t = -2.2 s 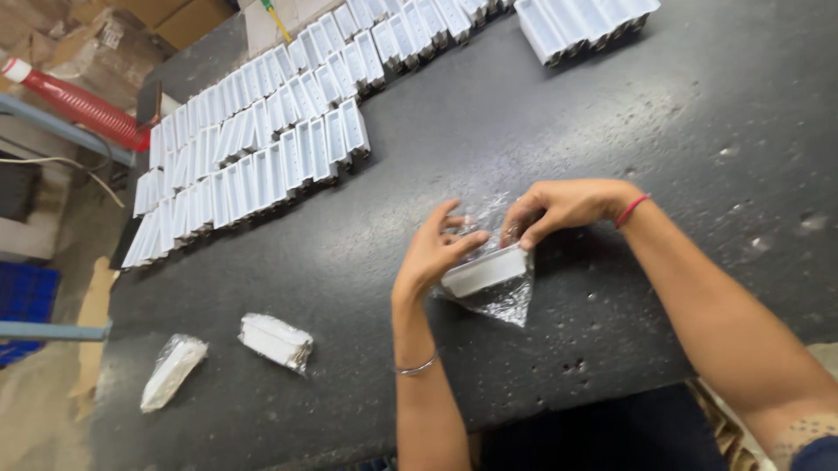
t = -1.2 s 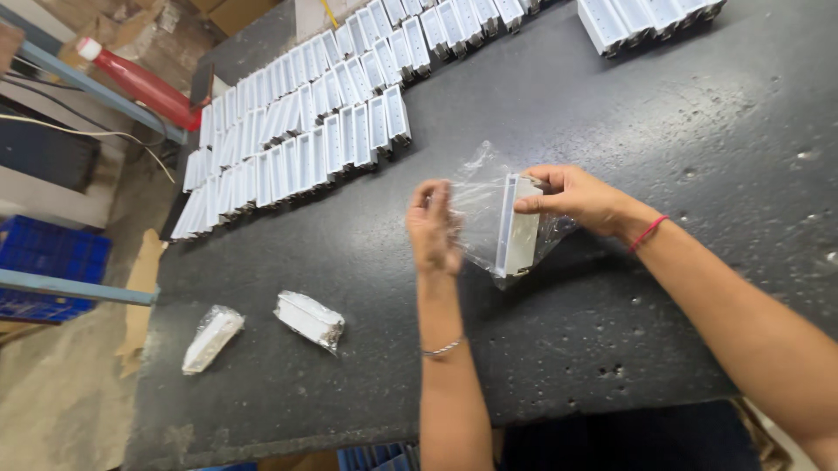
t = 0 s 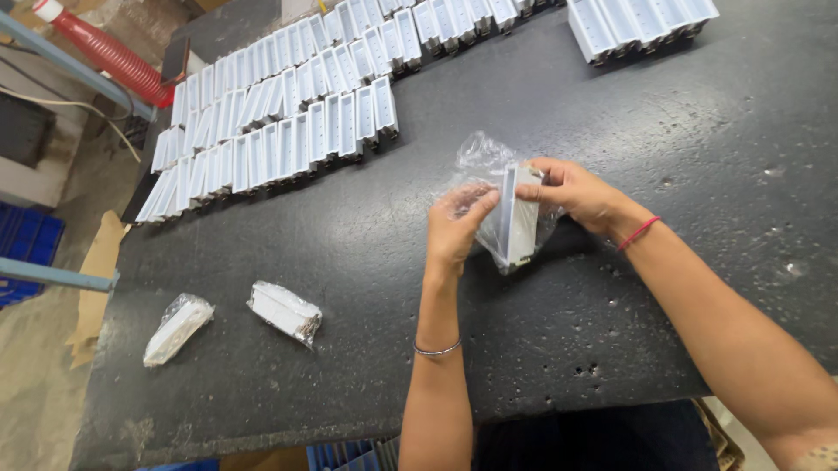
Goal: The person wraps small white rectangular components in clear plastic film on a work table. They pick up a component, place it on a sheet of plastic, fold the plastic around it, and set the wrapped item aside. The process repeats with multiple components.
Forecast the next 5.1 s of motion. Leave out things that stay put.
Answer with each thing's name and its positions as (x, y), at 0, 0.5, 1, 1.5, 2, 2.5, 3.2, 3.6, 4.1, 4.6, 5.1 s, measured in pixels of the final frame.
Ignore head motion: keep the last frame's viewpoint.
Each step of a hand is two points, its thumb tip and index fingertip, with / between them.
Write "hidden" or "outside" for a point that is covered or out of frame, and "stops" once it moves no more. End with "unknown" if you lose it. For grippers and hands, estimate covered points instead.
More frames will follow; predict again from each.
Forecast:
white component in clear plastic film: (519, 216) (507, 242) (509, 232) (500, 226) (500, 213) (503, 203) (493, 206) (489, 209) (492, 202) (511, 195) (492, 210)
left hand: (497, 196)/(491, 183) (481, 191)/(471, 180) (497, 201)/(476, 165) (505, 204)/(484, 170) (505, 201)/(481, 170) (508, 200)/(501, 161) (491, 200)/(489, 176) (490, 202)/(486, 177) (497, 198)/(490, 179) (517, 196)/(504, 173) (488, 225)/(480, 186)
right hand: (521, 189)/(508, 181) (508, 221)/(491, 208) (512, 210)/(495, 197) (518, 220)/(501, 200) (521, 194)/(503, 182) (523, 181)/(509, 169) (503, 173)/(496, 180) (496, 186)/(492, 185) (498, 185)/(494, 180) (519, 190)/(521, 180) (535, 169)/(525, 164)

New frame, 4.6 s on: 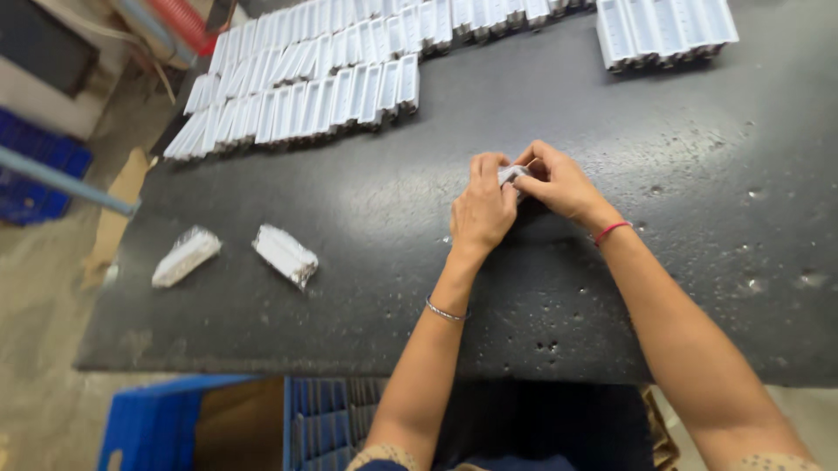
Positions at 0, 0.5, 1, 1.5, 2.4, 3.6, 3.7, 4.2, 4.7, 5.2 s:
white component in clear plastic film: (508, 182) (469, 210) (278, 253) (216, 277) (163, 270) (159, 310) (158, 310) (194, 272) hidden hidden
white component in clear plastic film: (285, 255) (285, 255) (285, 255) (229, 269) (181, 266) (122, 238) stops
white component in clear plastic film: (186, 256) (186, 256) (186, 256) (186, 256) (167, 270) (107, 236) stops
left hand: (512, 182)/(504, 159) (483, 208)/(481, 169) (323, 210)/(296, 191) (279, 259)/(248, 219) (248, 259)/(181, 238) (243, 233)/(217, 220) (246, 234)/(217, 217) (231, 269)/(222, 242) (332, 207)/(308, 176) (451, 207)/(445, 173)
right hand: (517, 179)/(520, 170) (535, 161)/(528, 156) (540, 164)/(538, 158) (547, 156)/(544, 152) (552, 153)/(547, 154) unknown

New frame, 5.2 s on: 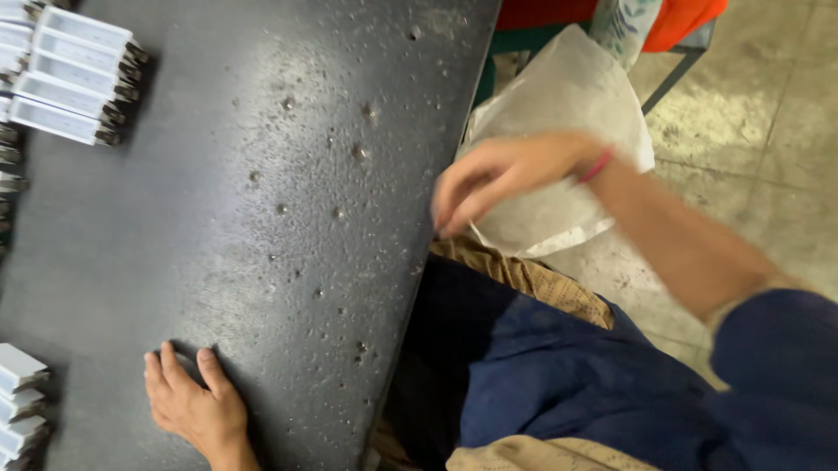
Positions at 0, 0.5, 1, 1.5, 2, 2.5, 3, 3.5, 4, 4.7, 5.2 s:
clear plastic film sheet: hidden hidden hidden (436, 135) (153, 313) (113, 297) (81, 361) (110, 314) (162, 256) (181, 324) (163, 360)
left hand: (206, 353)/(162, 347) (206, 353)/(166, 350) (206, 347)/(169, 346) (239, 295)/(198, 290) (194, 290)/(180, 284) (133, 341)/(151, 341) (141, 335)/(105, 362) (161, 321)/(142, 317) (253, 275)/(238, 270) (140, 362)/(161, 356) (116, 429)/(130, 437)
right hand: (472, 217)/(453, 222) (512, 174)/(514, 170) (515, 148)/(516, 148) (450, 83)/(429, 47) (132, 259)/(125, 257) (128, 193)/(142, 192) (176, 317)/(107, 302) (185, 295)/(154, 288) (167, 266)/(156, 207) (234, 341)/(142, 300) (246, 340)/(169, 303)

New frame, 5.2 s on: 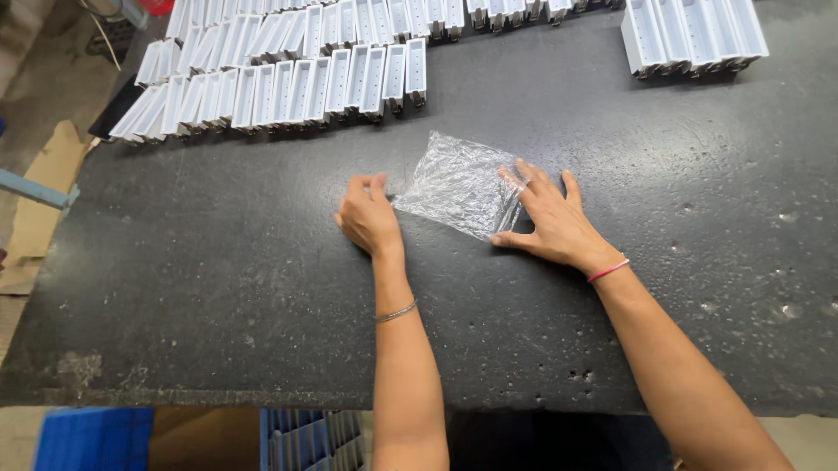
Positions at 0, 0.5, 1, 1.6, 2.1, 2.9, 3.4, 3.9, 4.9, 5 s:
clear plastic film sheet: (461, 187) (451, 184) (459, 180) (459, 180) (459, 180) (459, 180) (459, 180) (453, 164) (459, 193) (456, 194)
white rectangular component: (644, 35) (644, 35) (636, 33) (617, 107) (608, 180) (608, 180) (608, 180) (574, 218) (500, 175) (491, 175)
white rectangular component: (673, 30) (673, 30) (666, 28) (643, 101) (635, 179) stops
white rectangular component: (699, 29) (699, 29) (699, 29) (699, 29) (699, 29) (687, 155) (687, 176) stops
white rectangular component: (724, 26) (724, 26) (724, 26) (724, 26) (724, 26) (720, 139) (723, 158) stops
left hand: (383, 169)/(375, 180) (493, 178)/(486, 153) (517, 185)/(493, 161) (526, 197)/(499, 166) (527, 207)/(500, 167) (526, 205)/(501, 166) (514, 212)/(499, 186) (486, 187)/(482, 178) (535, 189)/(535, 183) (536, 189)/(537, 181)
right hand: (492, 244)/(503, 169) (502, 247)/(514, 178) (620, 100)/(663, 49) (621, 164)/(628, 140) (676, 113)/(692, 77) (692, 224)/(697, 192) (612, 248)/(628, 216) (585, 250)/(600, 247) (552, 189)/(543, 190) (544, 196)/(535, 186)

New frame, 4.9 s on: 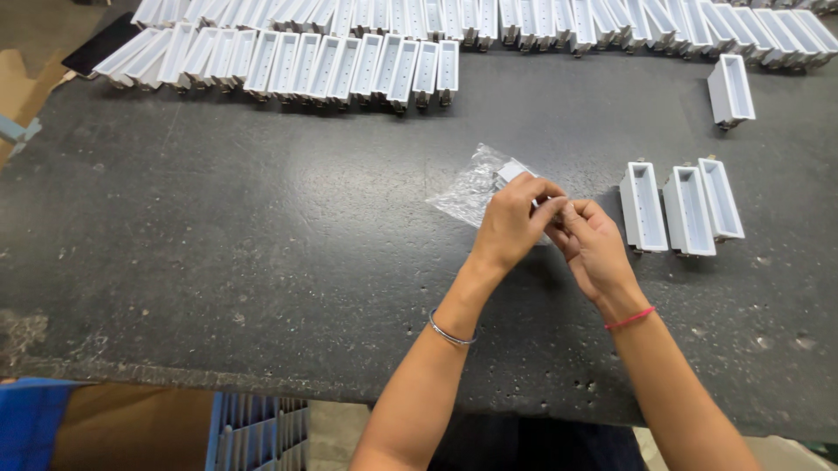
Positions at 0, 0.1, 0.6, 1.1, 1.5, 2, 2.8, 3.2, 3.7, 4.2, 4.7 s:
clear plastic film sheet: (484, 194) (480, 193) (488, 186) (500, 228) (501, 266) (512, 235) (516, 203) (508, 225) (516, 226) stops
white rectangular component: (520, 183) (510, 182) (492, 182) (493, 239) (486, 268) (499, 240) (517, 215) (502, 239) (504, 236) stops
left hand: (560, 201)/(560, 195) (562, 200)/(562, 193) (556, 195)/(555, 182) (510, 221)/(484, 157) (527, 234)/(502, 211) (522, 202)/(517, 200) (523, 213)/(507, 191) (494, 183)/(485, 177) (525, 203)/(512, 170) (529, 201)/(512, 178) (535, 200)/(517, 171)
right hand: (568, 205)/(558, 205) (559, 210)/(550, 200) (545, 249)/(532, 214) (531, 238)/(515, 226) (535, 219)/(531, 211) (565, 189)/(549, 175) (546, 196)/(527, 194) (524, 218)/(509, 210) (533, 218)/(518, 201) (531, 221)/(515, 203) (541, 217)/(521, 198)

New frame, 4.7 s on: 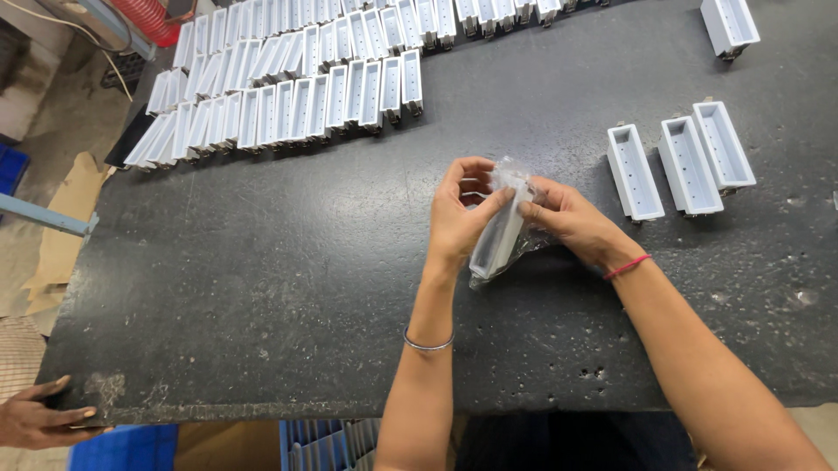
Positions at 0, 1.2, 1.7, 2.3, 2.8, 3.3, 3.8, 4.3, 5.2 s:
clear plastic film sheet: (501, 224) (525, 207) (538, 197) (538, 202) (538, 199) (402, 225) (318, 283) (431, 291) (145, 308)
white rectangular component: (499, 232) (523, 206) (537, 198) (536, 202) (535, 200) (402, 225) (318, 283) (431, 291) (145, 308)
white component in clear plastic film: outside outside outside outside outside outside outside (475, 279) (177, 307)
left hand: (511, 192)/(490, 165) (532, 199)/(518, 183) (535, 196)/(531, 162) (532, 197)/(538, 177) (532, 209)/(522, 173) (398, 236)/(386, 207) (317, 287)/(308, 252) (502, 288)/(445, 251) (239, 242)/(216, 217)
right hand: (521, 207)/(504, 189) (540, 194)/(525, 176) (549, 176)/(539, 167) (548, 178)/(540, 180) (534, 195)/(540, 185) (560, 163)/(566, 143) outside (517, 283)/(515, 260) (590, 344)/(580, 333)

